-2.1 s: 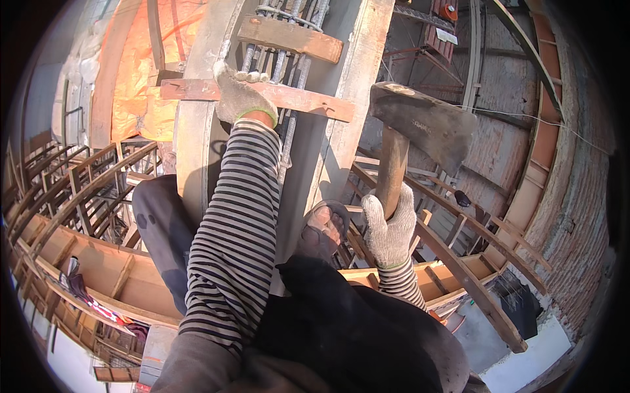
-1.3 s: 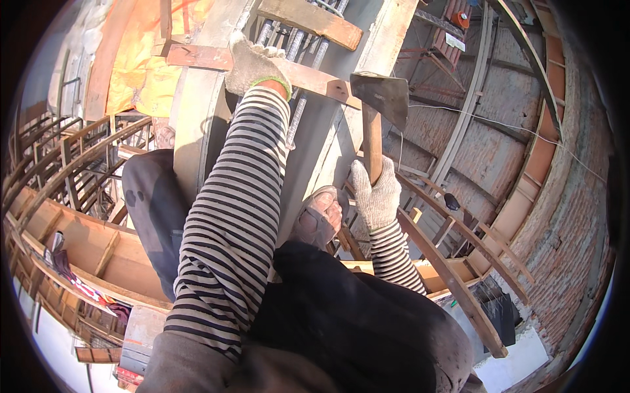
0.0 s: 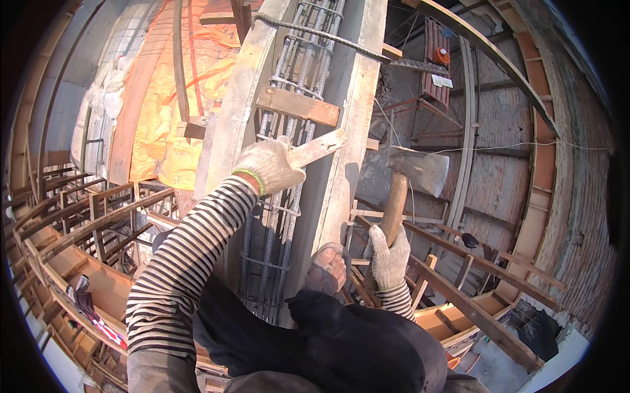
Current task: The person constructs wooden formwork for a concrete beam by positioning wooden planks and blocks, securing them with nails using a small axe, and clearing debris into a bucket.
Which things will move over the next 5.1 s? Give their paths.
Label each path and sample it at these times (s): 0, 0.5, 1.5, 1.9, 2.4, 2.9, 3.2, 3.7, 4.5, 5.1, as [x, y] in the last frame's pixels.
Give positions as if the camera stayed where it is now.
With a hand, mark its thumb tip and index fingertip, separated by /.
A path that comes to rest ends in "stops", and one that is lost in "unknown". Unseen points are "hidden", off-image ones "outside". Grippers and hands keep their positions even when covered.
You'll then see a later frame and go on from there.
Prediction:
small axe with wooden handle: [399, 192] [376, 193] [357, 193] [336, 175] [398, 196] [391, 233] [384, 223] [384, 209] [378, 191] [386, 186]
long thin wooden strip with nails: [271, 165] [269, 175] [272, 175] [272, 174] [264, 152] [297, 133] stops
left hand: [293, 167]/[280, 153] [292, 183]/[282, 175] [292, 183]/[281, 172] [292, 180]/[282, 169] [291, 162]/[283, 145] [316, 148]/[320, 126] [313, 151]/[320, 131] [314, 147]/[314, 129] [311, 147]/[313, 131] [310, 146]/[311, 131]
right hand: [374, 228]/[380, 228] [354, 229]/[364, 222] [344, 226]/[359, 219] [335, 215]/[351, 208] [376, 228]/[377, 231] [372, 260]/[370, 265] [367, 254]/[366, 258] [365, 245]/[371, 249] [365, 230]/[375, 225] [368, 224]/[378, 219]

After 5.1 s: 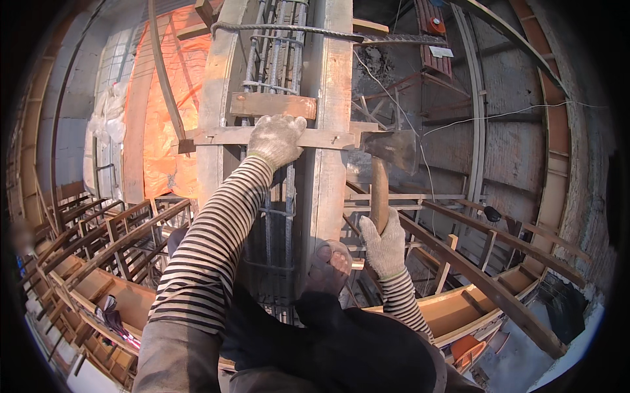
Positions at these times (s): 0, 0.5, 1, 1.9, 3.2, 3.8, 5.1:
small axe with wooden handle: [380, 175] [407, 197] [375, 176] [375, 151] [379, 165] [396, 191] [383, 201]
left hand: [295, 144]/[295, 129] [299, 148]/[297, 128] [300, 145]/[301, 128] [297, 144]/[298, 130] [300, 135]/[294, 102] [256, 72]/[228, 61] [249, 90]/[222, 106]
right hand: [364, 218]/[377, 211] [371, 214]/[386, 198] [369, 207]/[381, 196] [369, 198]/[380, 192] [354, 196]/[369, 199] [373, 193]/[378, 199] [350, 202]/[367, 220]

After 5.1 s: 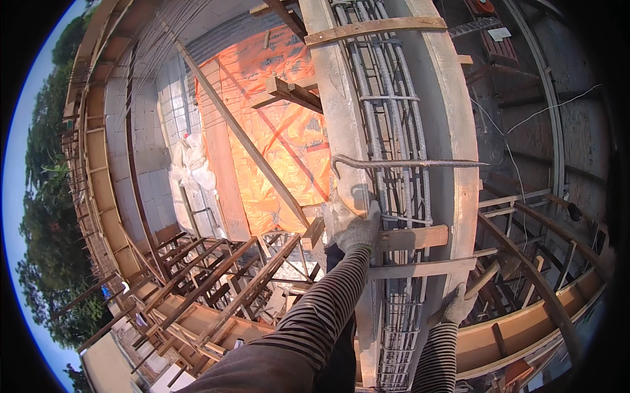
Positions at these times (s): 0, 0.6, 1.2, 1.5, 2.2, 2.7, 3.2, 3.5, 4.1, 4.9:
left hand: [378, 206]/[349, 212] [336, 197]/[314, 184] [477, 206]/[468, 188] [478, 204]/[468, 187] [480, 199]/[469, 174] [487, 193]/[483, 169] [491, 200]/[486, 172] [491, 206]/[485, 177] [491, 207]/[484, 178] [492, 214]/[490, 193]
right hand: [464, 282]/[474, 287] [457, 282]/[461, 284] [460, 277]/[463, 283] [457, 277]/[462, 283] [461, 276]/[464, 282] [468, 272]/[472, 281] stops

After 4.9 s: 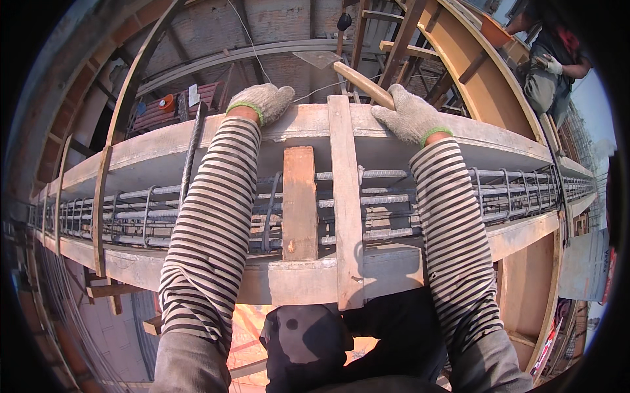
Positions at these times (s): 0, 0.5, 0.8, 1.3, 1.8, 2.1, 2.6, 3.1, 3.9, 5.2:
small axe with wooden handle: [357, 80] [364, 73] [449, 130] [424, 306] [415, 323] [525, 388] [414, 287] hidden [442, 112] [420, 114]
left hand: [289, 93]/[274, 103] [310, 96]/[295, 106] [305, 97]/[294, 105] [311, 94]/[299, 101] [312, 92]/[302, 101] [318, 90]/[308, 99] [314, 96]/[305, 104] [315, 92]/[307, 102] [302, 95]/[283, 109] [324, 229]/[273, 198]
right hand: [378, 110]/[393, 101] [385, 105]/[402, 97] [436, 209]/[438, 203] [394, 363]/[408, 346] [383, 363]/[398, 349] [425, 392]/[430, 364] [408, 356]/[417, 349] [452, 386]/[440, 370] [448, 155]/[466, 153] [433, 132]/[447, 127]

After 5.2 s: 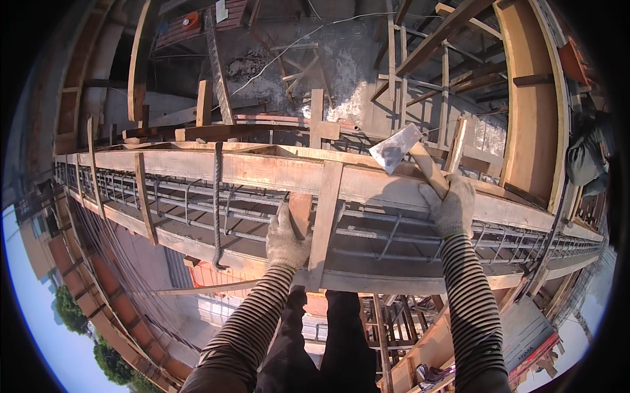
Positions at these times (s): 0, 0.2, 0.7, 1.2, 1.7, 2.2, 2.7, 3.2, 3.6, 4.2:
small axe with wooden handle: [423, 160] [424, 162] [429, 157] [409, 154] [506, 241] [492, 248] [485, 251] [483, 299] [400, 358] [401, 352]
short reddish wooden block: [298, 216] [299, 217] [294, 224] [336, 198] [375, 154] [368, 138] [384, 158] [496, 251] [507, 239] [505, 239]
left hand: [311, 233]/[280, 203] [314, 235]/[282, 203] [309, 239]/[281, 209] [348, 213]/[320, 173] [376, 167]/[356, 130] [368, 148]/[341, 111] [382, 167]/[363, 128] [495, 251]/[489, 235] [511, 238]/[504, 225] [508, 240]/[501, 225]
right hand: [423, 188]/[444, 182] [423, 187]/[443, 183] [425, 183]/[449, 179] [422, 188]/[436, 175] [490, 261]/[493, 260] [479, 264]/[488, 261] [474, 268]/[481, 263] [474, 302]/[475, 303] [393, 358]/[387, 360] [391, 356]/[385, 357]

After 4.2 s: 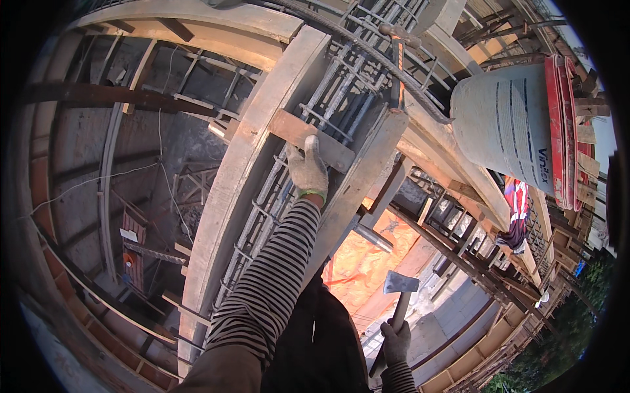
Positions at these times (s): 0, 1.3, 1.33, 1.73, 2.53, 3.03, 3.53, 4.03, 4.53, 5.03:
small axe with wooden handle: [402, 308] [349, 169] [349, 165] [360, 160] [393, 224] [378, 238] [402, 184] [392, 172] [407, 171] [410, 141]
short reddish wooden block: [311, 140] [309, 144] [312, 143] [318, 147] [312, 148] [318, 131] [317, 129] [325, 137] stops
left hand: [313, 136]/[302, 132] [324, 147]/[315, 144] [325, 148]/[318, 146] [324, 150]/[317, 148] [311, 137]/[301, 137] [328, 114]/[311, 133] [322, 123]/[282, 137] [327, 123]/[326, 131] [317, 147]/[314, 118] [314, 145]/[310, 128]
right hand: [384, 325]/[390, 326] [349, 204]/[355, 196] [347, 197]/[353, 189] [355, 193]/[352, 199] [370, 241]/[371, 233] [358, 258]/[362, 255] [395, 208]/[398, 202] [389, 194]/[393, 185] [404, 201]/[408, 178] [400, 144]/[393, 133]

